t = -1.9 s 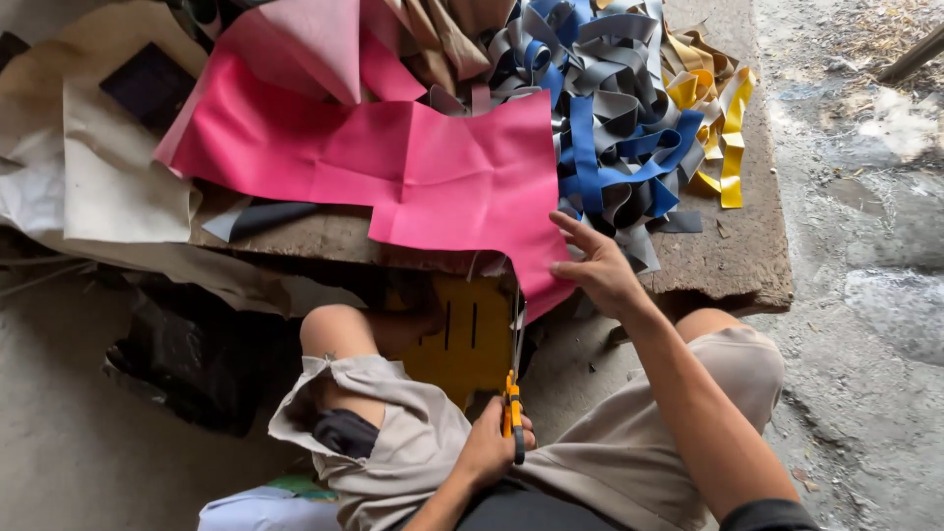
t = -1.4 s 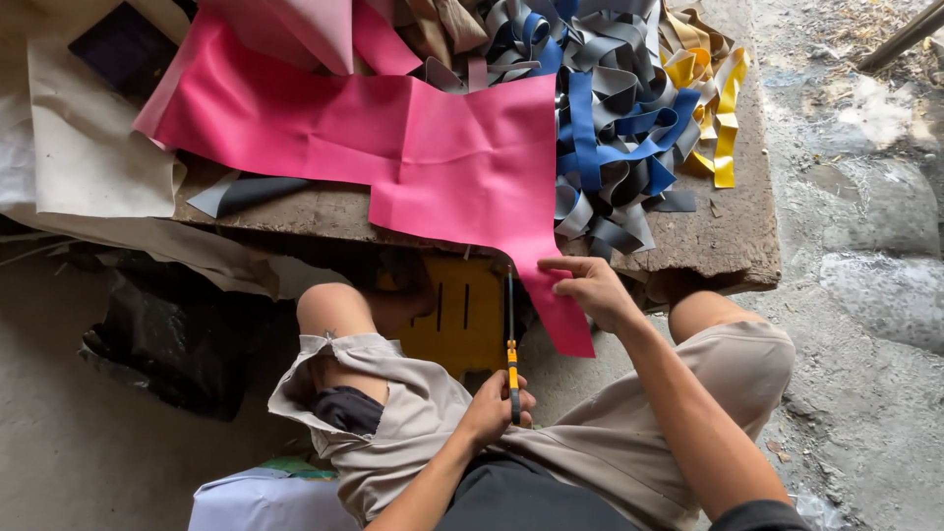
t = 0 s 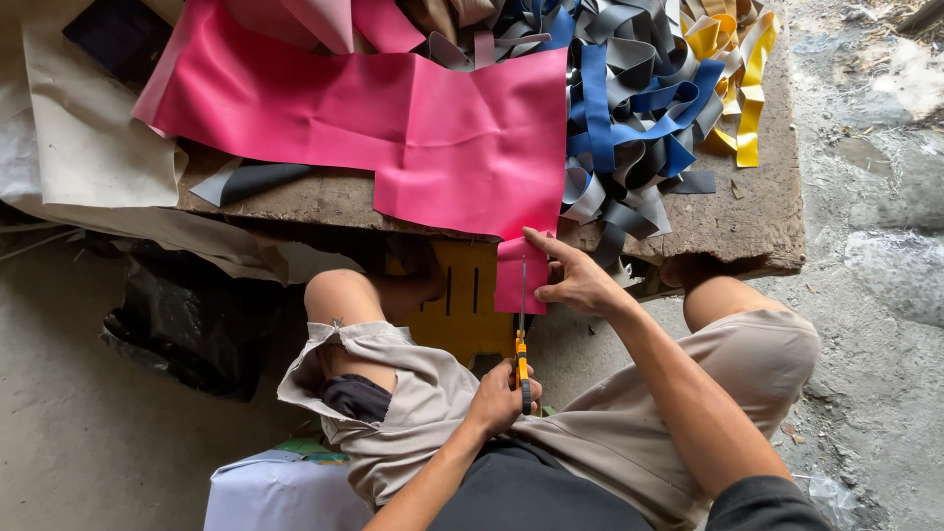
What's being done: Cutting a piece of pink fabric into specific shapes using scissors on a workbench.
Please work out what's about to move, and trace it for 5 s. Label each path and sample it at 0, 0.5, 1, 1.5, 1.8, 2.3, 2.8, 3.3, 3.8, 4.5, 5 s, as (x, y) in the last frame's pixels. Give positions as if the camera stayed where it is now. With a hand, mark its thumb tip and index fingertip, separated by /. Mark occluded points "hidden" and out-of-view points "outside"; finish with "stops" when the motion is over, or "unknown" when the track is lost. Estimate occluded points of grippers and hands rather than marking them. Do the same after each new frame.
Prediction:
yellow and black scissors: (521, 339) (524, 344) (528, 363) (527, 347) (525, 329) (508, 293) (510, 297) (521, 308) (533, 311) (536, 349) (535, 350)
left hand: (536, 389)/(533, 378) (537, 392)/(533, 388) (541, 411)/(539, 402) (544, 386)/(533, 399) (526, 383)/(510, 357) (477, 381)/(490, 357) (326, 307)/(318, 314) (344, 242)/(331, 236) (538, 367)/(517, 342) (546, 402)/(540, 397) (560, 399)/(554, 396)
right hand: (543, 296)/(524, 229) (537, 283)/(531, 226) (537, 307)/(539, 243) (526, 290)/(536, 245) (546, 271)/(555, 229) (552, 244)/(557, 220) (551, 241)/(573, 197) (541, 248)/(553, 199) (552, 256)/(561, 210) (548, 267)/(555, 224) (542, 281)/(550, 228)

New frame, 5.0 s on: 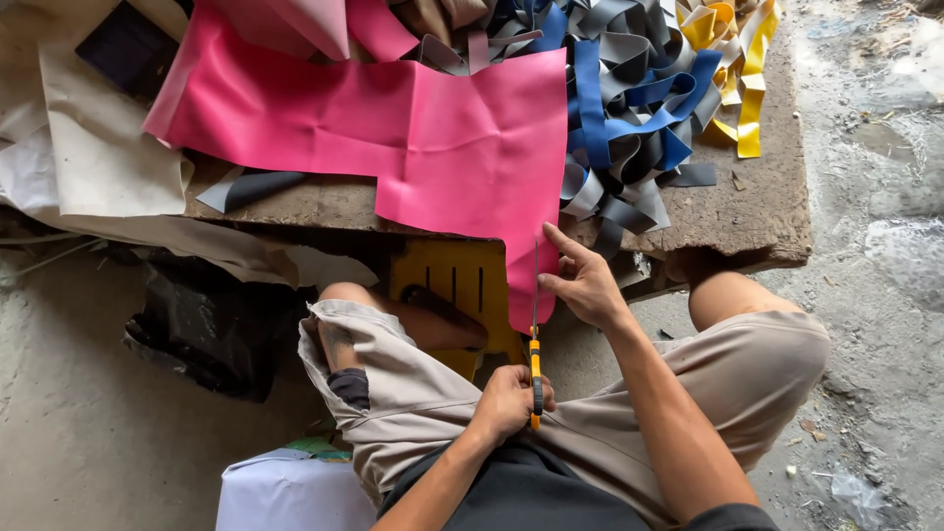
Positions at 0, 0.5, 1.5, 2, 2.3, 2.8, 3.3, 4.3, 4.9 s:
yellow and black scissors: (534, 348) (534, 333) (526, 311) (532, 292) (537, 277) (558, 248) (567, 217) (581, 168) (529, 250)
large pink fabric sheet: (391, 127) (392, 132) (393, 143) (394, 148) (398, 147) (409, 150) stops
pink fabric strip: hidden hidden hidden hidden hidden hidden (581, 219) (593, 198) (621, 222)
left hand: (558, 397)/(553, 393) (557, 389)/(554, 388) (542, 361)/(539, 361) (540, 340)/(539, 343) (541, 326)/(537, 326) (560, 294)/(559, 298) (565, 263)/(564, 266) (590, 204)/(588, 208) (532, 304)/(531, 301)
right hand: (539, 279)/(546, 226) (539, 282)/(547, 225) (531, 277)/(541, 213) (549, 264)/(562, 211) (561, 272)/(568, 210) (578, 276)/(587, 211) (589, 273)/(611, 213) (604, 267)/(624, 209) (650, 241)/(644, 219)

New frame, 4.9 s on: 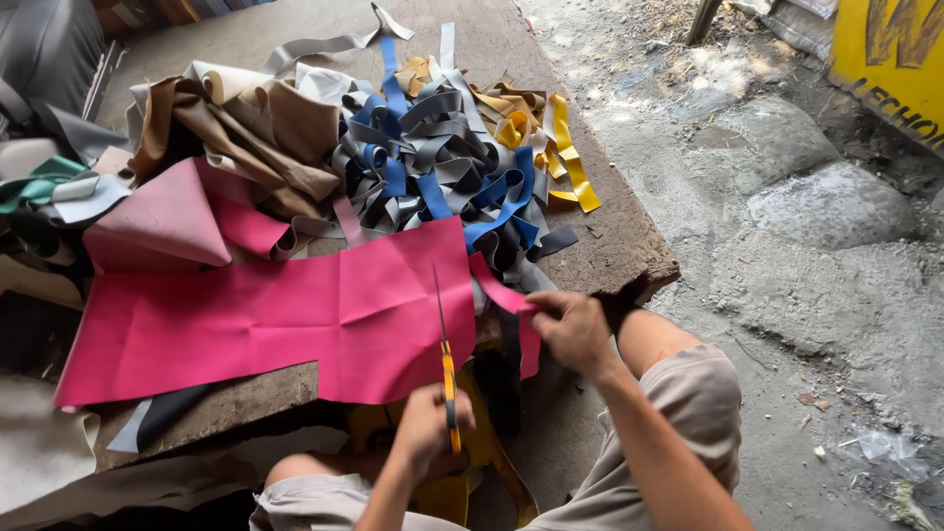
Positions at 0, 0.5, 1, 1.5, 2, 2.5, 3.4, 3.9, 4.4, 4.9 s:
yellow and black scissors: (447, 361) (453, 448) (446, 467) (431, 485) (465, 489) (455, 472) (462, 466) (467, 469) (476, 477) (477, 478)
pink fabric strip: (513, 304) (568, 193) (551, 221) stops
left hand: (469, 411)/(468, 408) (482, 496)/(479, 478) (476, 512)/(474, 490) outside/(464, 500) outside/(484, 512) (481, 520)/(476, 502) (486, 508)/(479, 508) (494, 516)/(484, 517) (501, 523)/(491, 525) (501, 521)/(493, 527)
right hand: (535, 315)/(524, 298) (552, 236)/(575, 209) (460, 396)/(472, 395) (458, 376)/(461, 367) (459, 355)/(443, 304) (443, 376)/(426, 320) (447, 396)/(421, 343) (456, 416)/(430, 352) (469, 416)/(449, 349) (466, 421)/(450, 357)

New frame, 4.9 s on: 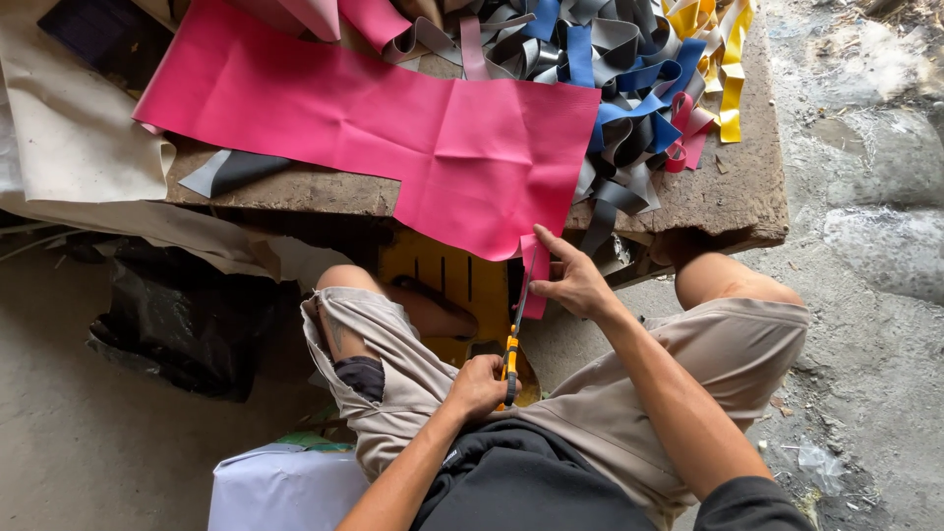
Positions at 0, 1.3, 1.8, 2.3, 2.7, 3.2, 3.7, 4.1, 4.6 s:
yellow and black scissors: (512, 341) (511, 343) (513, 341) (523, 320) (531, 294) (554, 268) (574, 229) (582, 198) (591, 170)
large pink fabric sheet: (409, 133) (407, 131) (404, 132) (405, 135) (409, 137) (417, 141) (424, 137) (432, 137) (434, 136)
pink fabric strip: hidden hidden hidden hidden (550, 281) (558, 258) (567, 233) (577, 227) (576, 222)
left hand: (524, 382)/(511, 384) (528, 390)/(519, 393) (525, 390)/(519, 391) (531, 367)/(528, 370) (541, 344)/(534, 346) (560, 320)/(555, 323) (578, 282)/(570, 284) (588, 244)/(577, 248) (597, 210)/(587, 213)
right hand: (527, 288)/(533, 225) (527, 291)/(529, 241) (534, 298)/(538, 239) (543, 306)/(554, 240) (555, 315)/(572, 239) (564, 324)/(567, 267) (579, 318)/(570, 282) (591, 317)/(585, 262) (587, 320)/(577, 276)

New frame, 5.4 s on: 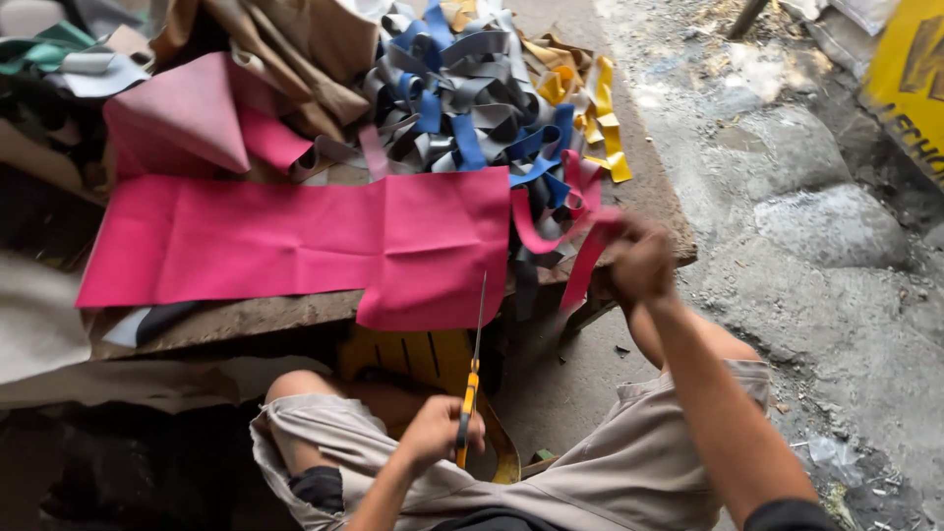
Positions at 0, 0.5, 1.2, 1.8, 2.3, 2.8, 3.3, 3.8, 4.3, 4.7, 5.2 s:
yellow and black scissors: (472, 381) (460, 407) (457, 405) (471, 406) (483, 395) (494, 385) (494, 382) (499, 363) (501, 339) (515, 304) (521, 269)
large pink fabric sheet: (354, 239) (354, 239) (351, 240) (354, 231) (365, 242) (371, 246) (370, 251) (372, 252) (375, 257) (381, 250) (387, 247)
pink fabric strip: (578, 233) (590, 201) stops
pink fabric strip: hidden hidden hidden hidden hidden hidden hidden hidden (506, 315) (517, 295) (521, 282)
left hand: (481, 427)/(481, 429) (459, 453)/(453, 456) (454, 449)/(454, 443) (490, 455)/(484, 454) (507, 440)/(500, 440) (518, 434)/(511, 432) (521, 438)/(511, 430) (516, 410)/(512, 410) (520, 387)/(513, 391) (530, 352)/(525, 354) (529, 309)/(531, 314)
right hand: (606, 241)/(596, 216) (499, 322)/(503, 318) (486, 324)/(491, 312) (483, 348)/(488, 339) (488, 353)/(490, 341) (492, 346)/(491, 337) (504, 365)/(501, 359) (510, 370)/(505, 366) (517, 374)/(513, 370) (535, 369)/(528, 362) (545, 362)/(536, 360)

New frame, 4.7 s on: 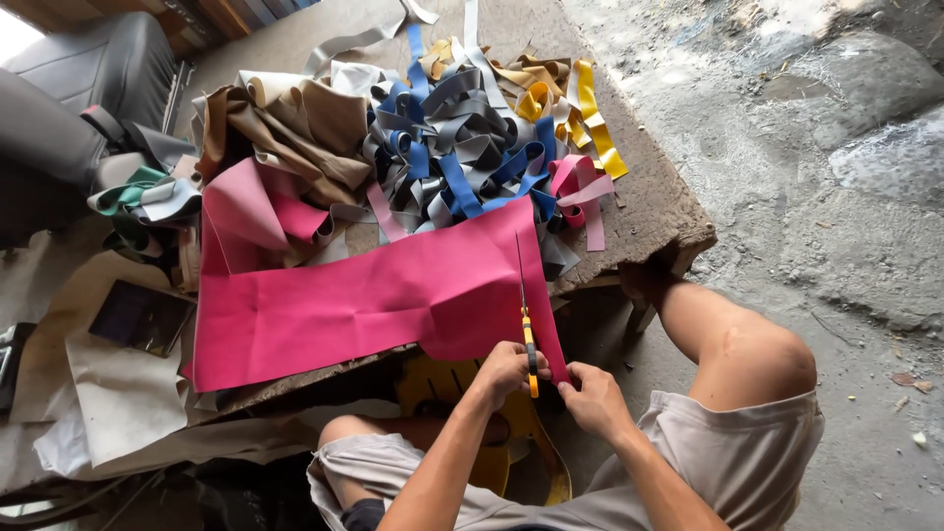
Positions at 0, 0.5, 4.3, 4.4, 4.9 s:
yellow and black scissors: (527, 322) (526, 287) (511, 408) (515, 413) (525, 451)
pink fabric strip: (543, 310) (545, 296) (607, 157) stops
left hand: (549, 367)/(546, 369) (541, 324)/(545, 329) (531, 450)/(524, 441) (533, 454)/(527, 445) (540, 502)/(530, 502)
right hand: (560, 383)/(553, 377) (569, 374)/(562, 373) (529, 326)/(528, 326) (528, 326)/(528, 330) (546, 324)/(544, 334)

